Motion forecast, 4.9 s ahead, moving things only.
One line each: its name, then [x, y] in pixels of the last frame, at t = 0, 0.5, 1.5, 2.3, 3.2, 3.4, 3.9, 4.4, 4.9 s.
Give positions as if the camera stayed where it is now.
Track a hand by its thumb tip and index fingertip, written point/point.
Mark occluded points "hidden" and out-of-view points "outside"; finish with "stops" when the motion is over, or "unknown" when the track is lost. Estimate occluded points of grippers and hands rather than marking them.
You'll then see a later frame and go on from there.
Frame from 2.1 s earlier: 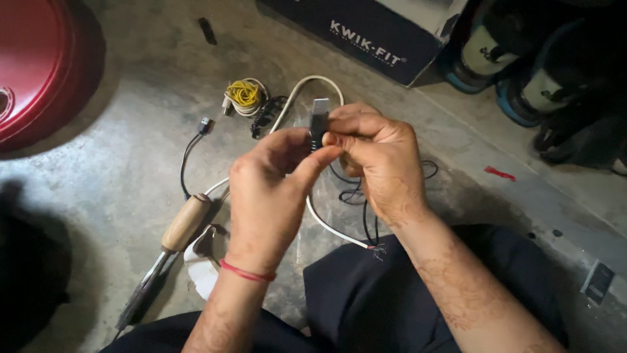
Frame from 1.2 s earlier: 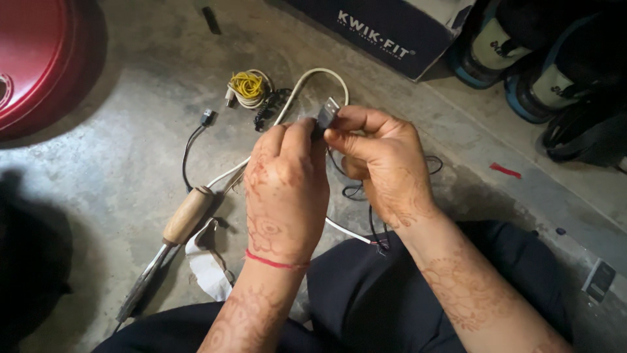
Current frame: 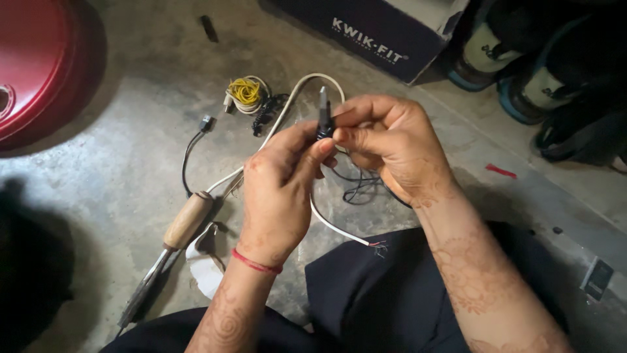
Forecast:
black USB cable: [324, 124] [334, 124] [332, 115] [327, 123] [337, 132] [341, 133] [332, 131] [324, 123] [316, 128]
left hand: [332, 143]/[331, 126] [319, 139]/[335, 131] [333, 157]/[317, 108] [313, 150]/[309, 131] [337, 149]/[340, 151] [333, 151]/[346, 160] [327, 149]/[340, 169] [311, 141]/[304, 125] [316, 152]/[300, 123]
right hand: [342, 133]/[336, 118] [340, 136]/[323, 116] [337, 125]/[337, 127] [328, 132]/[330, 136] [352, 137]/[355, 135] [352, 140]/[334, 119] [343, 134]/[332, 132] [331, 131]/[332, 122] [319, 138]/[322, 136]

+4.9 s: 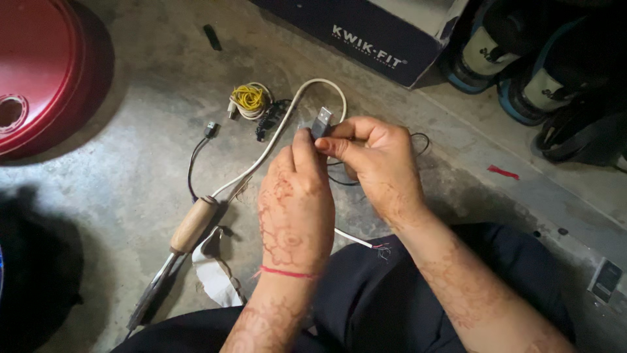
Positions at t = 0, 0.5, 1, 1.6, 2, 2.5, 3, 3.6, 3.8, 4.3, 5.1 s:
black USB cable: [317, 133] [328, 137] [335, 136] [329, 127] [324, 123] [344, 141] [346, 145] [341, 124] [337, 125] [336, 130] [344, 135]
left hand: [317, 157]/[302, 128] [328, 152]/[320, 133] [335, 156]/[327, 142] [334, 139]/[329, 124] [316, 136]/[324, 145] [314, 143]/[339, 172] [317, 141]/[351, 162] [337, 160]/[318, 118] [343, 155]/[318, 124] [336, 149]/[326, 128] [338, 159]/[339, 143]
right hand: [321, 143]/[324, 141] [339, 142]/[339, 142] [355, 142]/[348, 140] [354, 142]/[344, 139] [338, 144]/[342, 123] [356, 152]/[335, 134] [358, 156]/[342, 141] [353, 121]/[347, 131] [350, 125]/[336, 126] [355, 123]/[335, 134] [356, 115]/[358, 142]

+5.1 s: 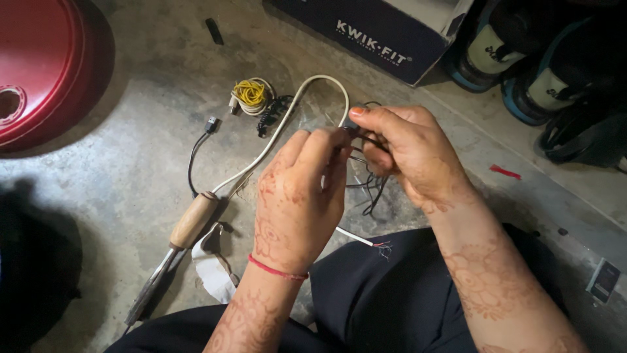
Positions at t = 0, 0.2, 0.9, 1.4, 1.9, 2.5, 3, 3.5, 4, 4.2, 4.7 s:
black USB cable: [350, 131] [348, 127] [354, 127] [345, 137] [340, 142] [329, 134] [333, 132] [341, 132] [342, 129] [320, 122] [322, 118]
left hand: [343, 156]/[344, 139] [338, 151]/[342, 136] [346, 149]/[348, 121] [343, 153]/[335, 128] [340, 163]/[331, 132] [327, 155]/[318, 126] [331, 158]/[322, 129] [338, 160]/[332, 127] [337, 158]/[333, 129] [326, 139]/[312, 114] [321, 133]/[302, 102]
right hand: [362, 111]/[362, 139] [368, 114]/[362, 137] [370, 107]/[351, 121] [360, 113]/[354, 137] [352, 123]/[343, 141] [340, 146]/[328, 139] [346, 141]/[342, 145] [350, 139]/[365, 151] [348, 137]/[344, 134] [337, 140]/[334, 119] [340, 134]/[342, 133]

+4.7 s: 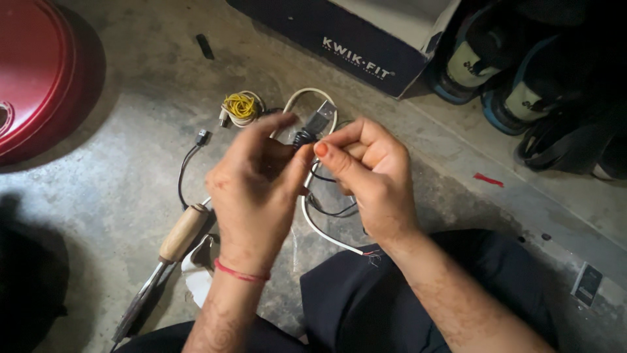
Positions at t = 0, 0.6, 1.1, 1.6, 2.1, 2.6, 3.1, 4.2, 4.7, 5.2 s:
black USB cable: [309, 132] [326, 137] [327, 144] [323, 140] [319, 136] [320, 141] [336, 144] [327, 142] [320, 137] [312, 141]
left hand: [308, 147]/[289, 118] [322, 153]/[323, 136] [313, 152]/[330, 159] [331, 162]/[311, 128] [315, 154]/[309, 135] [319, 153]/[310, 139] [322, 152]/[340, 151] [328, 158]/[315, 130] [316, 157]/[308, 132] [313, 159]/[307, 153]
right hand: [326, 147]/[329, 146] [343, 147]/[334, 133] [336, 149]/[322, 139] [335, 138]/[331, 139] [327, 140]/[328, 146] [335, 144]/[333, 143] [355, 145]/[351, 136] [341, 136]/[342, 143] [325, 141]/[326, 147] [321, 145]/[322, 146]

